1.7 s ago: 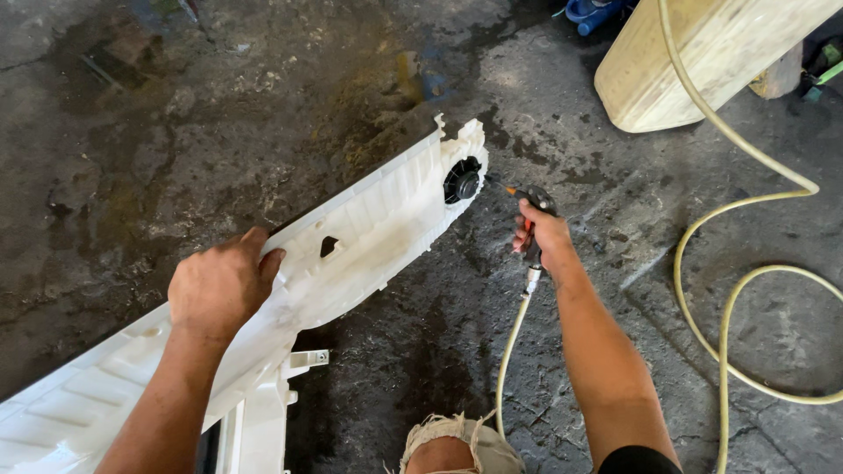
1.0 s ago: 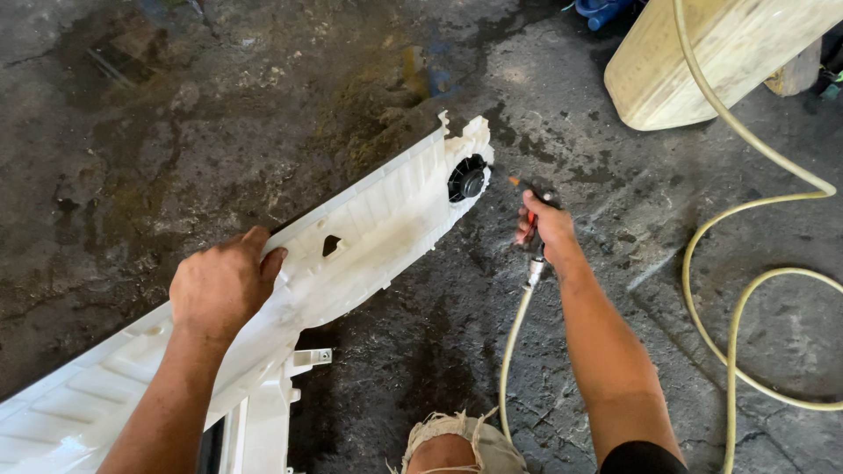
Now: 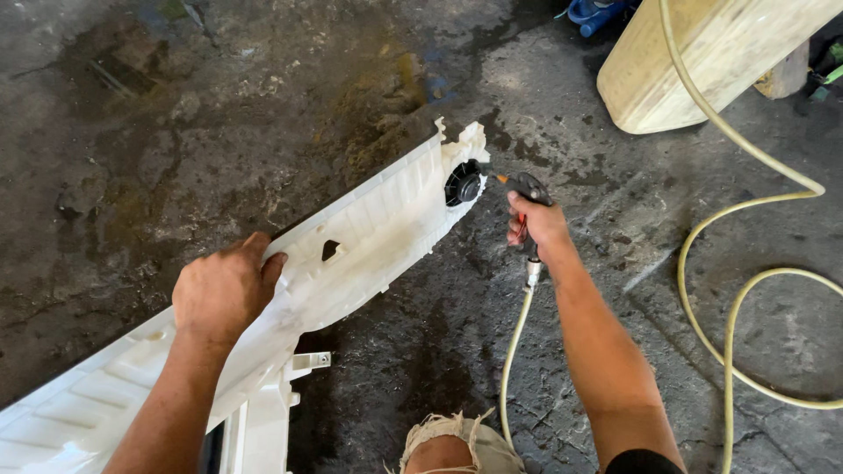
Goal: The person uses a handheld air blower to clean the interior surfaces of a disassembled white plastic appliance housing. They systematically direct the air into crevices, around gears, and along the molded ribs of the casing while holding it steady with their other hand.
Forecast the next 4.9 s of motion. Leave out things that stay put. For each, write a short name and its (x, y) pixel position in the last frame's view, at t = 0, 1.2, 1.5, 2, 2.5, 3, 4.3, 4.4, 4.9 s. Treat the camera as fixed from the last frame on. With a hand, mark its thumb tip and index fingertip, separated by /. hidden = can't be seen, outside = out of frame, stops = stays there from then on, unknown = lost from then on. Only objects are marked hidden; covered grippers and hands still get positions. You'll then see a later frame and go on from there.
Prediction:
long white plastic housing with two black fan motors: (266, 307) (264, 307) (264, 310) (265, 304) (263, 302) (262, 311) (287, 307) (289, 307) (290, 300)
black air blow gun with orange tip and hose: (529, 195) (511, 241) (509, 243) (491, 264) (491, 281) (485, 283) (425, 302) (437, 294) (477, 274)
left hand: (282, 258)/(259, 256) (281, 256)/(257, 255) (280, 257)/(256, 256) (279, 253)/(256, 248) (277, 249)/(256, 234) (279, 251)/(262, 231) (300, 254)/(280, 230) (301, 254)/(282, 231) (272, 272)/(264, 229)
right hand: (510, 196)/(514, 214) (493, 238)/(495, 254) (493, 242)/(496, 260) (474, 269)/(481, 284) (474, 287)/(477, 300) (466, 295)/(468, 307) (415, 321)/(432, 319) (423, 318)/(442, 317) (466, 290)/(479, 296)

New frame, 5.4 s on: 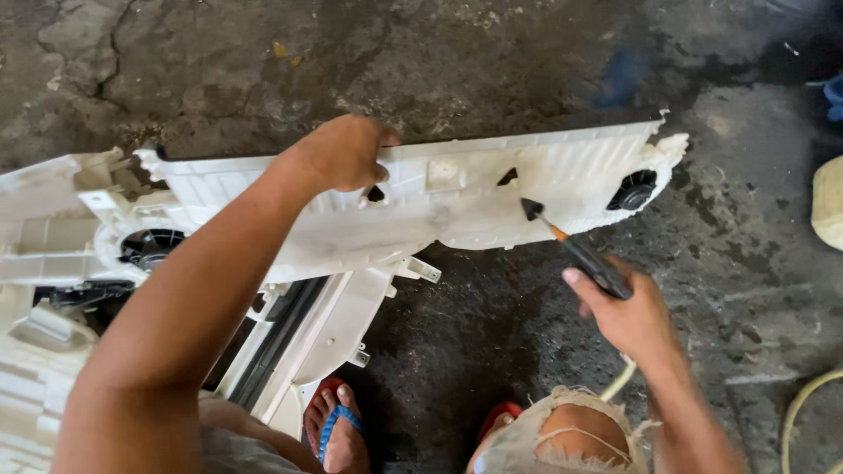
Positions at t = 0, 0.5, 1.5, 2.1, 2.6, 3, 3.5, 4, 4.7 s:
long white plastic housing with two black fan motors: (432, 205) (424, 207) (397, 211) (405, 196) (419, 192) (420, 191) (423, 178) (425, 171) (426, 178)
black air blow gun with orange tip and hose: (597, 267) (503, 225) (312, 187) (396, 177) (295, 240) (247, 259) (214, 260) (194, 291) (243, 313)
left hand: (382, 177)/(395, 143) (390, 163)/(409, 144) (434, 153)/(432, 136) (323, 143)/(327, 122) (262, 159)/(271, 128) (247, 155)/(252, 127) (242, 148)/(245, 123) stops
right hand: (569, 282)/(575, 287) (485, 245)/(521, 251) (292, 216)/(339, 198) (367, 224)/(398, 210) (288, 263)/(325, 253) (257, 277)/(275, 255) (244, 275)/(251, 257) (234, 299)/(229, 283) (275, 316)/(280, 303)

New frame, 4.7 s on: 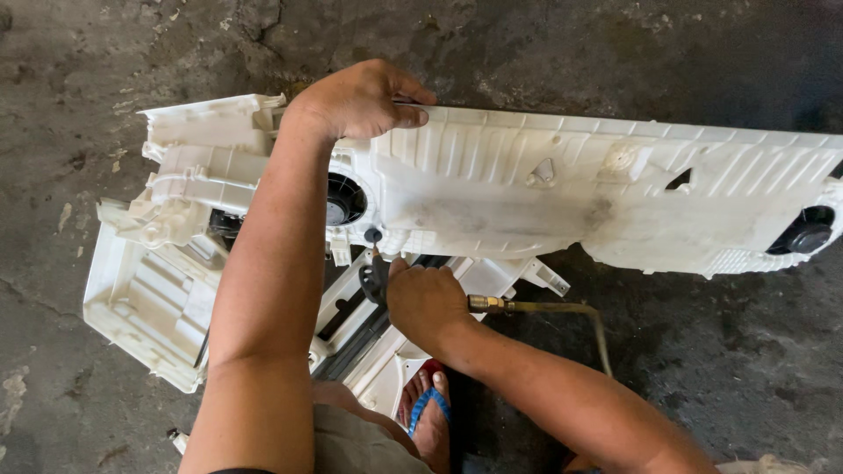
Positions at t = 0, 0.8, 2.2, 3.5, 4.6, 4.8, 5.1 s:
long white plastic housing with two black fan motors: (606, 195) (608, 187) (606, 187) (570, 187) (567, 183) (556, 180) (548, 183)
black air blow gun with orange tip and hose: (377, 280) (343, 263) (348, 264) (594, 299) (633, 341) (652, 339) (632, 333)
left hand: (426, 121)/(429, 100) (426, 112)/(427, 96) (420, 109)/(423, 95) (424, 94)/(422, 81) (558, 278)/(556, 285) (577, 270)/(577, 277) (573, 255)/(578, 260)
right hand: (405, 291)/(410, 279) (379, 287)/(378, 265) (382, 276)/(382, 265) (609, 318)/(620, 301) (615, 355)/(644, 348) (630, 345)/(649, 354) (613, 340)/(623, 344)

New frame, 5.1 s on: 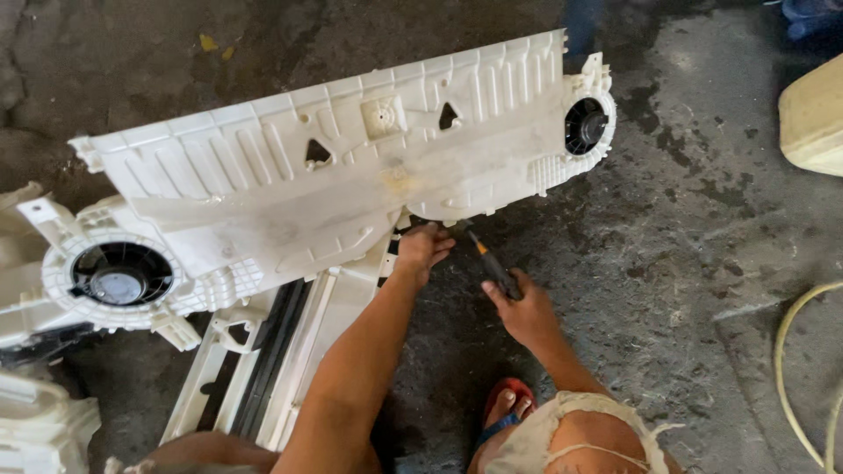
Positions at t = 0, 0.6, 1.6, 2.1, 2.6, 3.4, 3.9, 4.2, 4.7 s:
long white plastic housing with two black fan motors: (385, 165) (368, 171) (367, 165) (367, 164) (367, 167) (369, 166) (367, 167) (371, 166) (377, 167)
black air blow gun with orange tip and hose: (501, 274) (557, 254) (634, 192) (599, 158) (624, 171) (620, 219) (531, 273) (528, 273) (527, 255)
left hand: (435, 222)/(444, 224) (428, 223)/(433, 222) (347, 142)/(317, 76) (347, 144)/(315, 77) (349, 142)/(319, 75) (352, 142)/(321, 72) (355, 139)/(324, 68) (358, 138)/(330, 70) (363, 131)/(337, 70)
right hand: (485, 289)/(500, 286) (540, 255)/(539, 270) (620, 181)/(612, 199) (584, 160)/(579, 167) (603, 170)/(600, 185) (605, 215)/(602, 227) (514, 278)/(515, 295) (513, 277)/(513, 288) (510, 270)/(510, 271)

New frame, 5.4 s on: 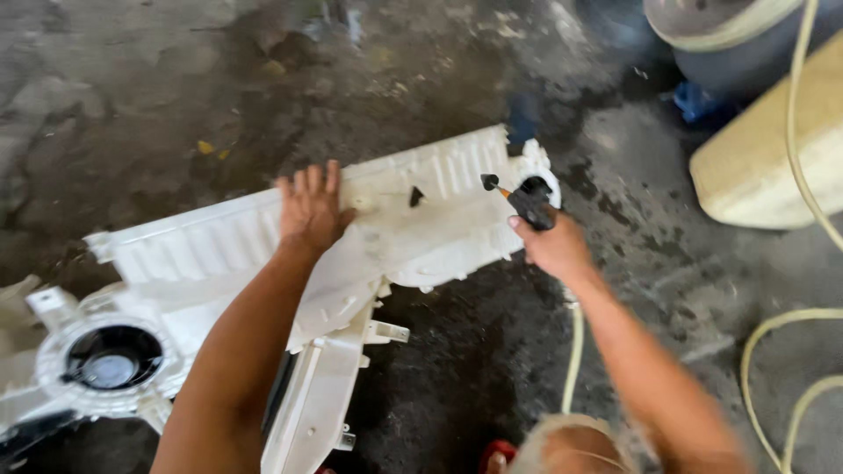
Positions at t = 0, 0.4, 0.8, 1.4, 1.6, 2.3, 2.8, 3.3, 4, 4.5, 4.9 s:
long white plastic housing with two black fan motors: (356, 240) (353, 247) (367, 251) (366, 245) (363, 241) (338, 251) (335, 252) (363, 243) (336, 215) (337, 216) (354, 220)
black air blow gun with orange tip and hose: (531, 209) (430, 198) (396, 195) (410, 191) (357, 203) (211, 300) (199, 355) (258, 362) (296, 328) (314, 302) (416, 280)
left hand: (352, 212)/(331, 162) (347, 170)/(347, 167) (333, 166)/(335, 178) (322, 178)/(326, 170) (303, 190)/(298, 184) (206, 308)/(147, 299) (194, 347)/(135, 335) (187, 375)/(166, 399) (165, 300)/(144, 318) (161, 300)/(143, 308) (182, 311)/(186, 312)
right hand: (508, 222)/(517, 233) (412, 223)/(435, 224) (386, 223)/(412, 218) (396, 214)/(418, 219) (344, 229)/(363, 227) (204, 325)/(235, 305) (190, 376)/(212, 346) (253, 385)/(265, 352) (289, 351)/(300, 318) (324, 322)/(327, 288) (412, 299)/(432, 279)

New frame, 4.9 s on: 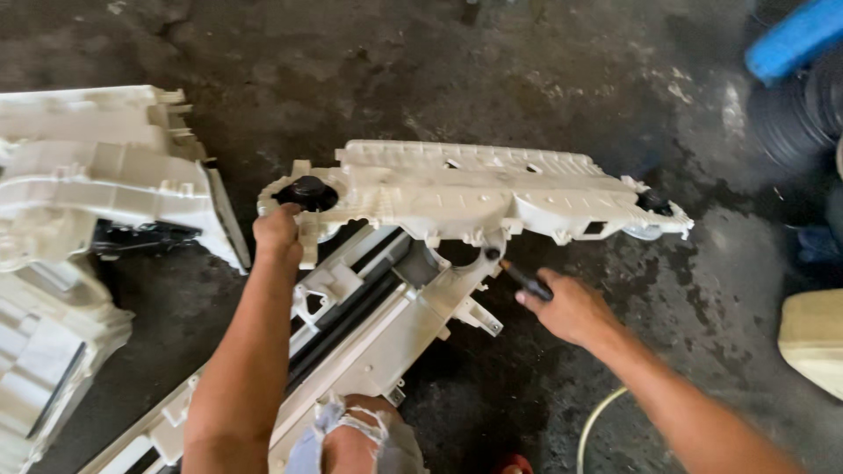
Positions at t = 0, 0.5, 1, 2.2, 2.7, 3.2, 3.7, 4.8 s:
black air blow gun with orange tip and hose: (528, 280) (490, 263) (532, 267) (689, 280) (552, 268) (563, 251) (632, 272) outside
left hand: (300, 197)/(297, 199) (345, 239)/(315, 225) (481, 260)/(498, 209) (472, 247)/(503, 218) (481, 257)/(497, 221) (511, 157)/(511, 188) (589, 297)/(593, 291) outside
right hand: (519, 297)/(541, 288) (486, 278)/(500, 279) (526, 279)/(542, 276) (669, 277)/(678, 290) (541, 282)/(549, 291) (541, 260)/(546, 265) (617, 268)/(610, 280) outside

